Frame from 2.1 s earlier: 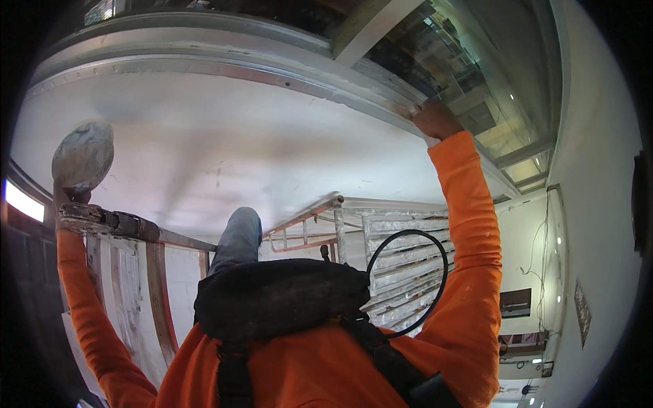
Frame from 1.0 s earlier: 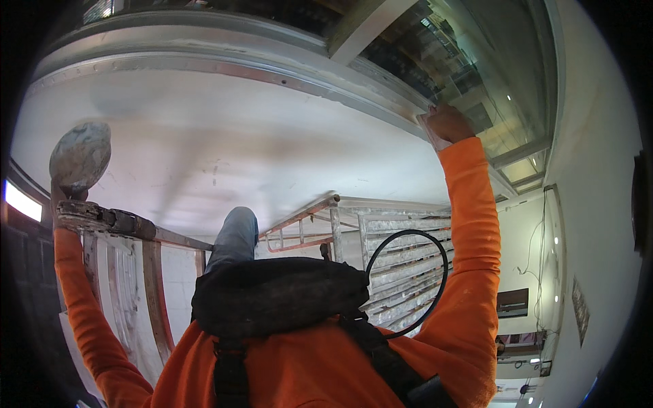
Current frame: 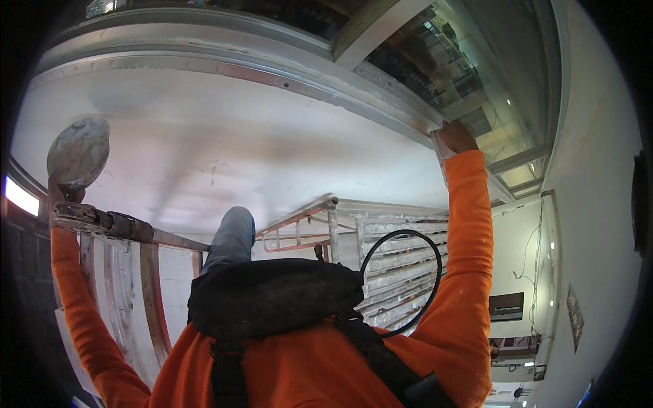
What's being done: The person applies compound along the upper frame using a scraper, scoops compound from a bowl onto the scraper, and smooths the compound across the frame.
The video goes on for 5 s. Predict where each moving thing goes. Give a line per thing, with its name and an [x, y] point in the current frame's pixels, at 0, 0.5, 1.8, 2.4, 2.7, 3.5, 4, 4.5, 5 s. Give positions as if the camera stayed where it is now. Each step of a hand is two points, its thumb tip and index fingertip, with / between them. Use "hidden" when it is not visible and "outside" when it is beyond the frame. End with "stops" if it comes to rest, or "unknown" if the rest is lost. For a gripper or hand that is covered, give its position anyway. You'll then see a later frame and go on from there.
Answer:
red plastic scraper: [440, 150] [415, 129] [370, 104] [432, 139] [413, 124] [446, 143] [427, 137] [359, 98] [440, 136]
right hand: [441, 122]/[452, 124] [409, 115]/[422, 118] [380, 126]/[374, 101] [437, 153]/[432, 135] [419, 129]/[416, 125] [446, 129]/[451, 132] [423, 124]/[431, 126] [356, 66]/[366, 71] [439, 120]/[446, 120]

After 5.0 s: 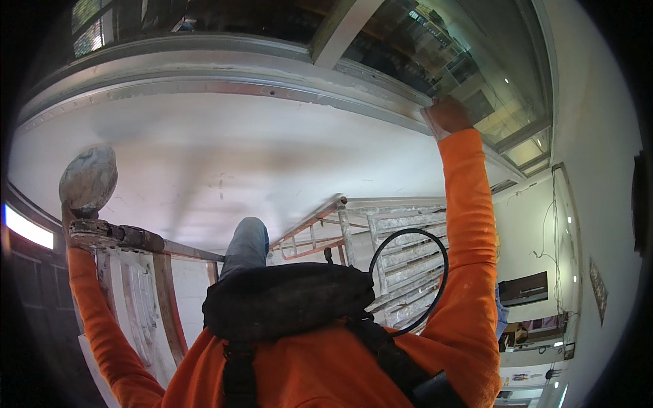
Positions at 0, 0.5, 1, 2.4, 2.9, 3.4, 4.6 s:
round compound bowl: [89, 178] [90, 174] [90, 176] [104, 191] [104, 205] [97, 200] [112, 302]
red plastic scraper: [433, 120] [375, 90] [280, 104] [44, 289] [78, 244] [89, 240] [61, 231]
left hand: [68, 197]/[79, 191] [69, 194]/[81, 189] [68, 191]/[82, 186] [102, 216]/[102, 220] [104, 211]/[104, 226] [92, 213]/[94, 226] [133, 327]/[122, 335]
right hand: [429, 104]/[436, 104] [371, 90]/[380, 94] [290, 62]/[291, 75] [72, 282]/[44, 275] [97, 250]/[83, 240] [103, 239]/[96, 224] [92, 235]/[60, 214]

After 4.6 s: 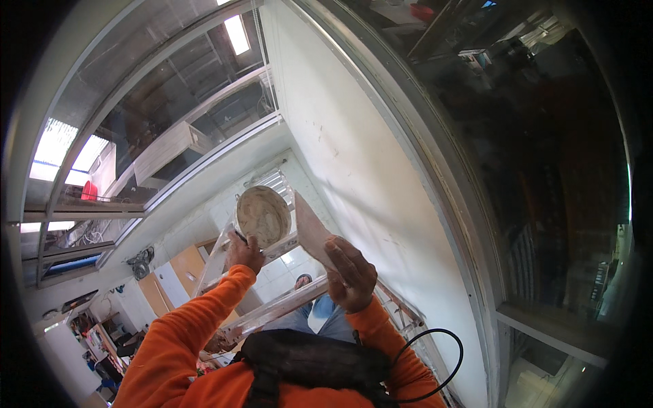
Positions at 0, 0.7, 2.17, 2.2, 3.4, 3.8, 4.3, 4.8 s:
round compound bowl: [262, 216] [266, 216] [260, 229] [259, 230] [279, 228] [241, 152] [297, 107] [302, 77]
red plastic scraper: [314, 233] [319, 230] [280, 253] [278, 253] [310, 233] [298, 220] [368, 221] [360, 225]
left hand: [257, 245]/[242, 236] [263, 251]/[250, 240] [250, 250]/[235, 247] [249, 251]/[234, 248] [269, 233]/[254, 233] [228, 166]/[229, 177] [286, 76]/[292, 77] [316, 54]/[312, 14]
right hand: [333, 264]/[331, 243] [337, 253]/[336, 236] [315, 270]/[302, 255] [316, 269]/[302, 255] [331, 262]/[327, 242] [315, 232]/[315, 217] [365, 250]/[370, 241] [356, 255]/[358, 248]

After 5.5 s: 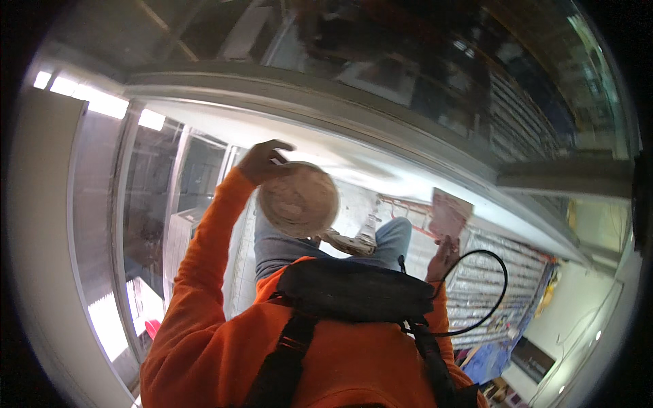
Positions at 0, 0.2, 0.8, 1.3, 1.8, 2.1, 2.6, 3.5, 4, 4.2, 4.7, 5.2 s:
round compound bowl: [298, 199] [299, 196] [322, 179] [240, 181] [233, 168] [314, 164] [328, 176] [322, 168] [281, 180] [288, 184] [285, 176] [272, 184]
red plastic scraper: [449, 214] [415, 228] [429, 223] [345, 163] [400, 215] [419, 203] [370, 182] [378, 204] [477, 209] [478, 197] [487, 209] [471, 186]
left hand: [292, 167]/[292, 147] [279, 168]/[284, 166] [283, 173]/[300, 165] [215, 193]/[226, 174] [206, 181]/[218, 162] [276, 169]/[291, 154] [312, 180]/[308, 158] [307, 173]/[305, 151] [254, 180]/[262, 171] [258, 182]/[265, 172] [257, 175]/[265, 167] [246, 184]/[255, 175]
right hand: [447, 238]/[442, 240] [428, 247]/[426, 242] [436, 228]/[437, 214] [353, 162]/[348, 156] [416, 210]/[416, 199] [436, 207]/[435, 191] [381, 160]/[375, 144] [395, 192]/[383, 177] [473, 230]/[477, 214] [466, 218]/[469, 197] [487, 222]/[485, 202] [477, 198]/[479, 191]

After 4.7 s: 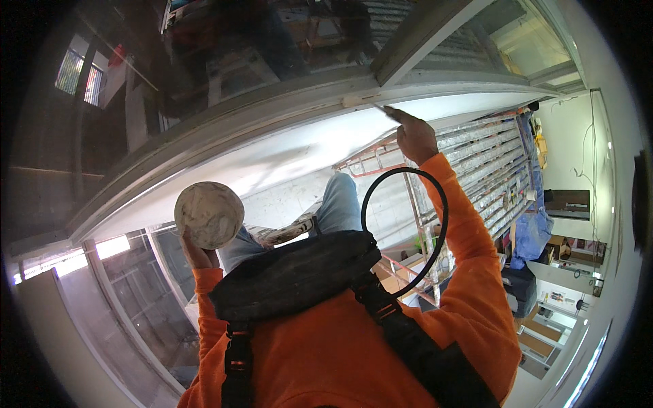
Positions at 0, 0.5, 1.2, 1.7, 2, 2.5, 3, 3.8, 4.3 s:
round compound bowl: [209, 215] [206, 228] [200, 226] [207, 223] [204, 226] [204, 225] [207, 224] [204, 232] [201, 231]
red plastic scraper: [388, 112] [361, 104] [365, 115] [368, 113] [361, 106] [320, 142] [364, 110] [270, 131] [396, 111]
left hand: [187, 230]/[192, 220] [185, 242]/[191, 230] [181, 246]/[186, 235] [187, 242]/[192, 228] [183, 244]/[189, 232] [185, 241]/[190, 228] [187, 245]/[190, 231] [187, 248]/[191, 236] [179, 248]/[185, 236]
right hand: [399, 124]/[379, 108] [374, 110]/[373, 102] [362, 139]/[347, 118] [376, 130]/[352, 117] [366, 123]/[343, 109] [322, 164]/[298, 148] [362, 131]/[344, 115] [282, 139]/[273, 130] [392, 131]/[380, 110]

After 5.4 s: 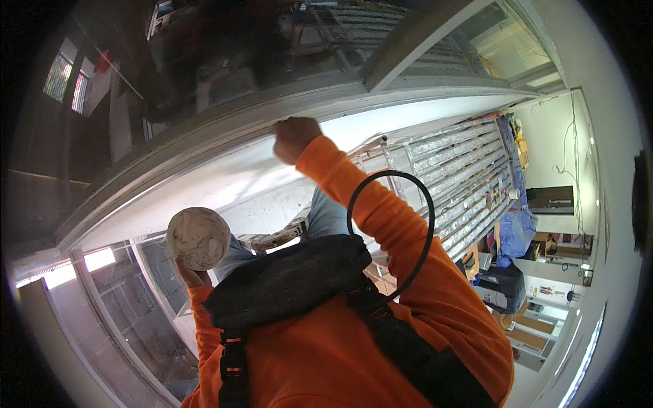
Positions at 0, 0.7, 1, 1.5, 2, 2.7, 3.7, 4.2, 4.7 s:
red plastic scraper: [276, 129] [382, 109] [407, 109] [349, 109] [388, 106] [391, 102] [393, 106] [414, 103] [323, 135]
right hand: [283, 141]/[284, 138] [380, 130]/[368, 112] [415, 120]/[404, 105] [354, 118]/[349, 113] [388, 118]/[388, 110] [395, 111]/[394, 106] [389, 126]/[377, 108] [421, 111]/[414, 100] [336, 138]/[325, 130]

